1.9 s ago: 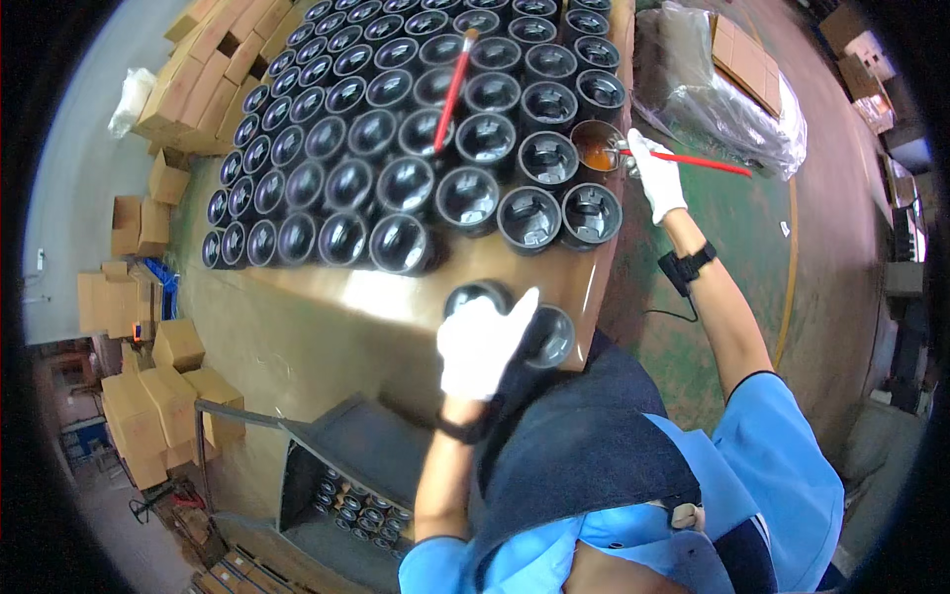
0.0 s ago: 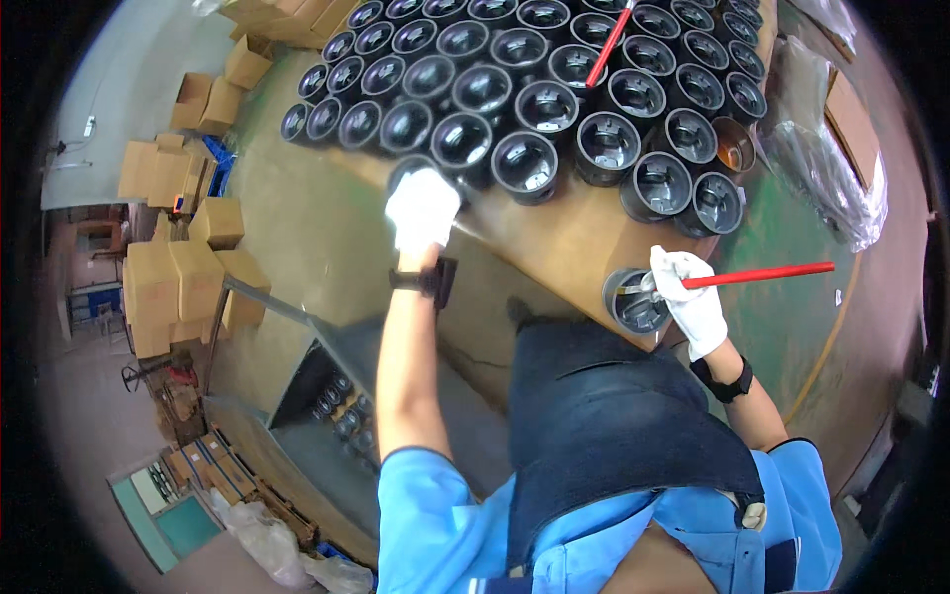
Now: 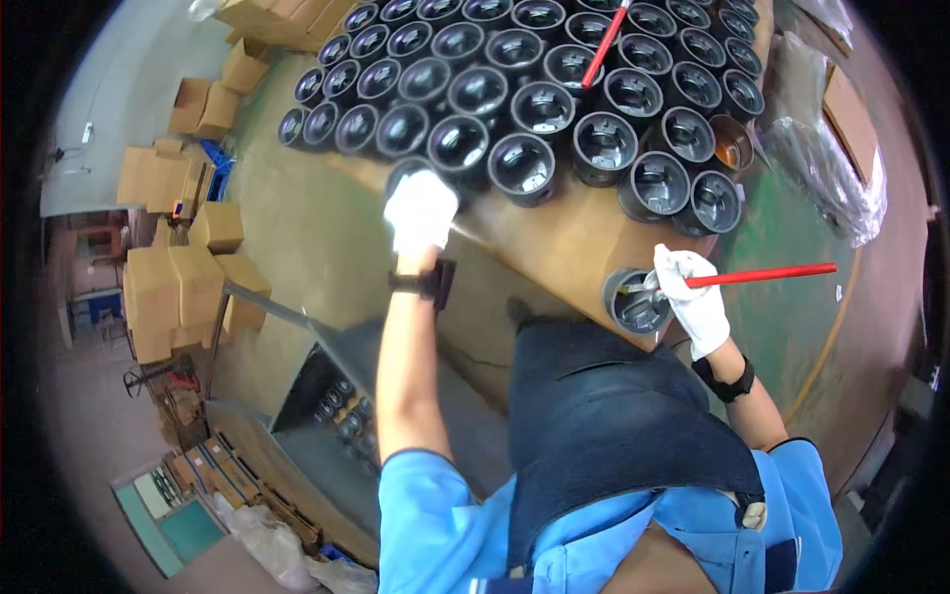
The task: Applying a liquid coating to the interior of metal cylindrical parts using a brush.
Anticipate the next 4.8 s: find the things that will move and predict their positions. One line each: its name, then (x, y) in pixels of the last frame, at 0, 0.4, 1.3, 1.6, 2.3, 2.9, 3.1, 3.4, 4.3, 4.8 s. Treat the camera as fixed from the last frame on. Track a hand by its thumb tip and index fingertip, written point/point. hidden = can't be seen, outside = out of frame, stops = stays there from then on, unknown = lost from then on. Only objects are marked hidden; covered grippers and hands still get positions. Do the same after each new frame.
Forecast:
dark metal piston: (635, 300) (642, 296) (560, 262) (562, 275) (500, 235) (486, 208) stops
dark metal piston: hidden hidden hidden hidden hidden hidden hidden hidden (507, 486) (462, 528)
dark metal piston: hidden hidden hidden hidden hidden hidden hidden hidden (529, 468) (492, 506)
long thin red brush: (733, 278) (809, 191) (721, 271) (718, 218) (661, 323) (668, 303) (626, 305) (546, 367) (448, 446) (443, 456)
left hand: (443, 188)/(435, 190) (646, 314)/(653, 294) (529, 274)/(552, 264) (526, 295)/(544, 281) (512, 246)/(502, 241) (472, 288)/(458, 275) (453, 429)/(440, 426) (486, 511)/(490, 513) (527, 470)/(520, 470) (486, 514)/(481, 512)
right hand: (656, 252)/(658, 280) (768, 152)/(753, 163) (655, 224)/(634, 252) (645, 194)/(635, 227) (578, 305)/(603, 322) (585, 305)/(610, 322) (550, 326)/(568, 347) (493, 384)/(518, 400) (458, 447)/(481, 455) (436, 461)/(463, 473)

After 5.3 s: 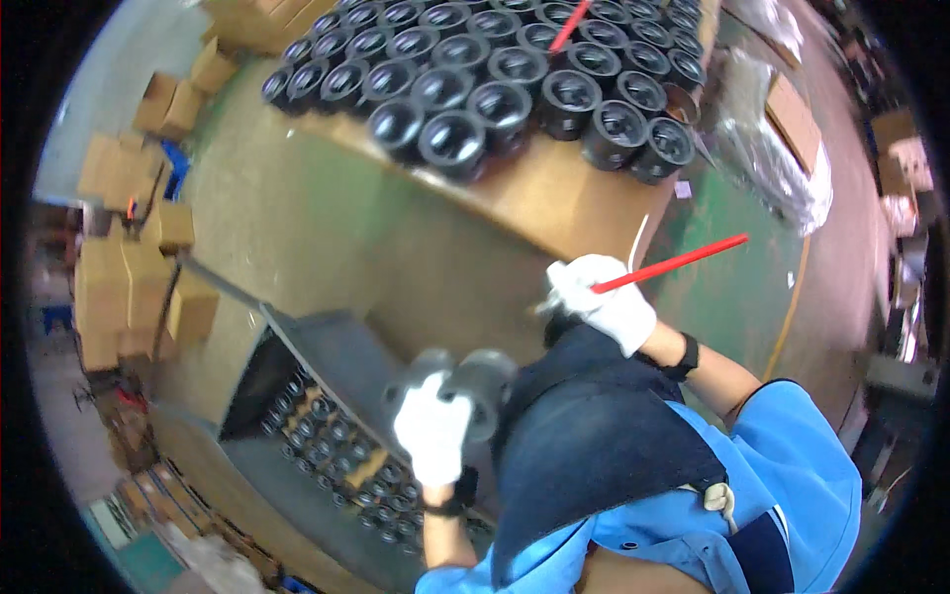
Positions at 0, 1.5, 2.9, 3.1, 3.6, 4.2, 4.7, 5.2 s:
dark metal piston: (420, 380) (536, 190) (528, 149) (537, 147) stops
dark metal piston: (481, 388) (618, 248) (618, 248) (618, 248) (583, 244) (536, 228) (531, 249) (480, 191)
long thin red brush: (647, 272) (706, 184) (744, 180) (747, 146) (741, 145) (693, 199) (680, 204) (674, 225)
left hand: (462, 395)/(448, 376) (529, 215)/(526, 207) (552, 170)/(542, 170) (596, 190)/(596, 169) (589, 257)/(581, 251) (548, 251)/(529, 245) (530, 264)/(520, 253) (508, 201)/(501, 205)
right hand: (553, 272)/(570, 301) (643, 143)/(621, 170) (675, 149)/(666, 174) (707, 111)/(695, 126) (709, 111)/(694, 124) (627, 170)/(613, 201) (577, 223)/(577, 230) (597, 237)/(596, 244)

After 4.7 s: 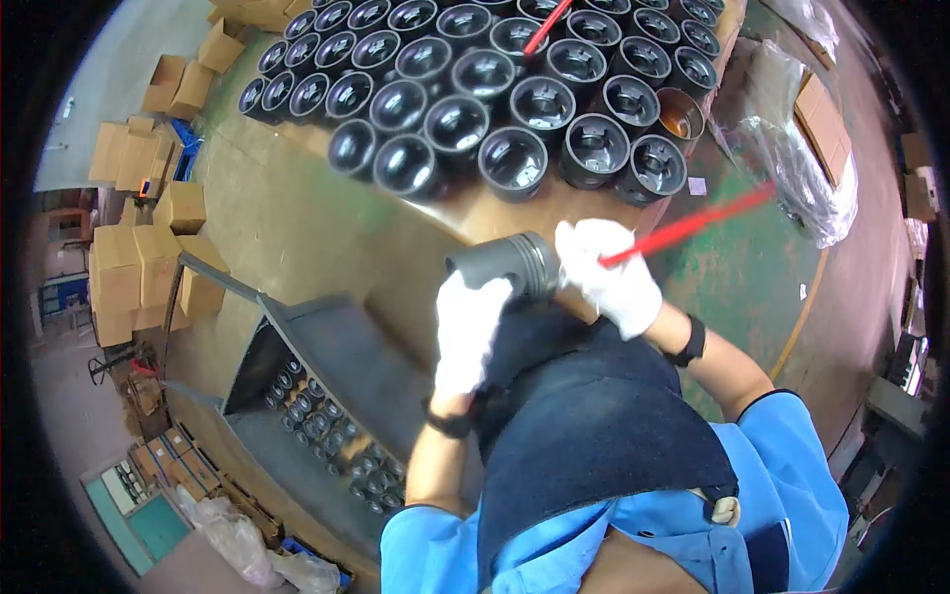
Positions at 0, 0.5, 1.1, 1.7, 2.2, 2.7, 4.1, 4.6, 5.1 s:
dark metal piston: (505, 269) (460, 201) stops
dark metal piston: hidden hidden hidden (465, 492) (471, 488) (463, 521) (544, 222) (547, 229) (521, 270)
dark metal piston: hidden hidden hidden (482, 479) (492, 469) (482, 499) (614, 247) stops
long thin red brush: (668, 236) (663, 252) (583, 267) (416, 440) (410, 450) (385, 464) (779, 210) (734, 142) (726, 210)
left hand: (502, 285)/(495, 270) (489, 211)/(483, 215) (427, 416)/(418, 409) (485, 496)/(482, 490) (494, 472)/(482, 472) (481, 503)/(471, 505) (596, 237)/(579, 216) (572, 237)/(586, 202) (532, 309)/(511, 286)
right hand: (550, 249)/(551, 255) (578, 257)/(577, 264) (513, 284)/(531, 310) (415, 450)/(440, 462) (423, 451)/(444, 462) (395, 467)/(420, 479) (733, 169)/(716, 193) (696, 115)/(688, 124) (674, 172)/(658, 200)

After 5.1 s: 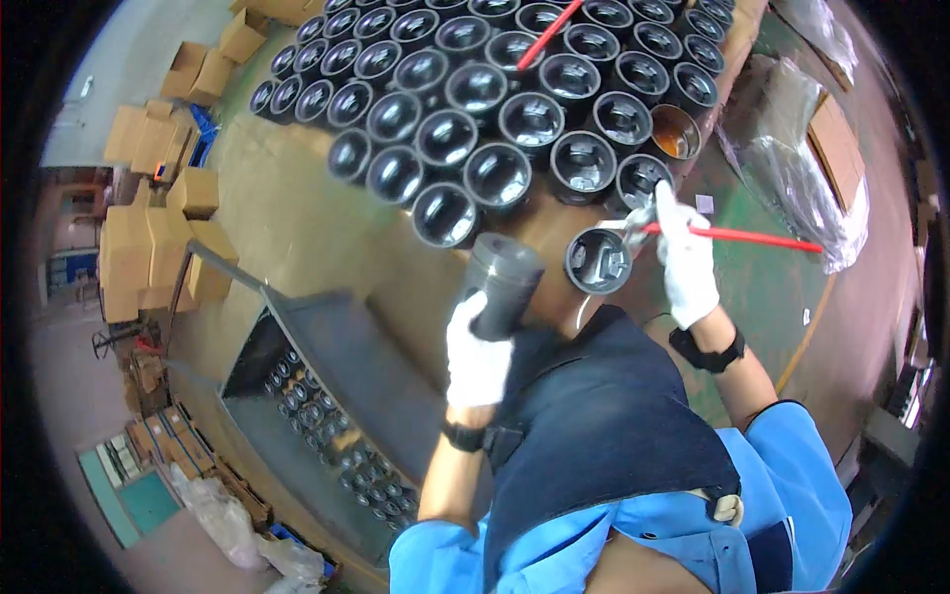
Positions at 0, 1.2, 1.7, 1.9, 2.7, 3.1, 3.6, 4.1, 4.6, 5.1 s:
dark metal piston: (500, 282) (493, 272) (495, 247) stops
dark metal piston: (598, 260) (598, 260) (598, 260) (592, 259) (593, 237) (604, 259) (606, 260) (563, 225) stops
long thin red brush: (710, 233) (691, 276) (749, 224) (745, 160) (745, 290) (751, 226) (692, 348) (601, 313) (608, 252) (605, 250)
left hand: (510, 321)/(492, 297) (517, 288)/(508, 280) (596, 286)/(604, 261) (632, 270)/(611, 272) (609, 280)/(588, 258) (588, 277)/(582, 253) (607, 274)/(594, 261) (579, 250)/(580, 244) (589, 279)/(600, 263) (586, 264)/(587, 251)
right hand: (656, 193)/(639, 221) (600, 267)/(606, 288) (718, 173)/(696, 185) (701, 132)/(690, 143) (715, 230)/(690, 240) (703, 197)/(685, 226) (639, 299)/(644, 304) (632, 265)/(639, 258) (629, 260)/(628, 249) (628, 212)/(625, 190)

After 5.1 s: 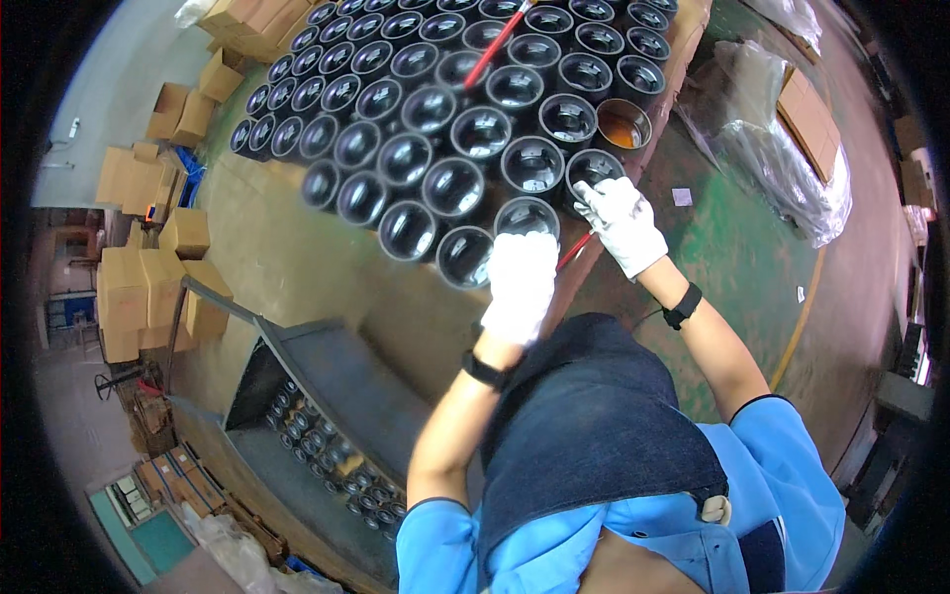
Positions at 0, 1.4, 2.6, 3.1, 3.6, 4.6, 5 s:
left hand: (547, 263)/(547, 251) (428, 325)/(473, 322) (326, 490)/(308, 480) (316, 459)/(291, 446) (407, 537)/(409, 507) (430, 428)/(435, 420) (485, 361)/(487, 356)
right hand: (587, 210)/(580, 189) (470, 332)/(474, 328) (304, 435)/(315, 430) (278, 428)/(287, 436) (265, 476)/(275, 476) (606, 131)/(616, 129) (527, 56)/(529, 51)

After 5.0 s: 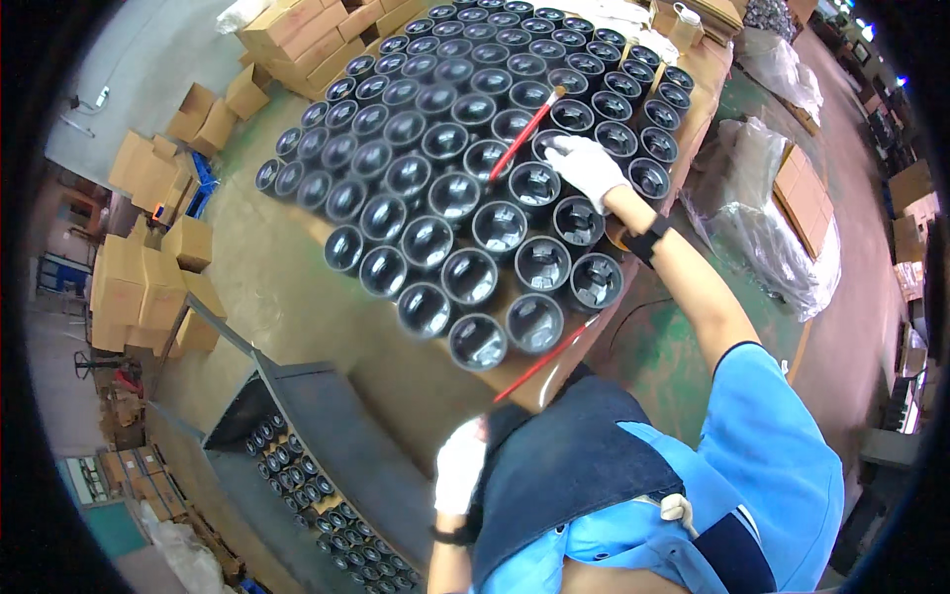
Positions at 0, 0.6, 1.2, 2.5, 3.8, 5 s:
thick red brush with wide bristles: (527, 134) (586, 129) (688, 211) (698, 223) (654, 276) (563, 280)
left hand: (480, 431)/(481, 425) (474, 427)/(475, 421) (555, 366)/(558, 351) (578, 337)/(590, 307) (580, 337)/(590, 304) (553, 320)/(549, 290)
right hand: (549, 152)/(550, 145) (576, 123)/(567, 115) (662, 201)/(663, 217) (674, 214)/(675, 222) (604, 266)/(604, 267) (545, 273)/(545, 260)

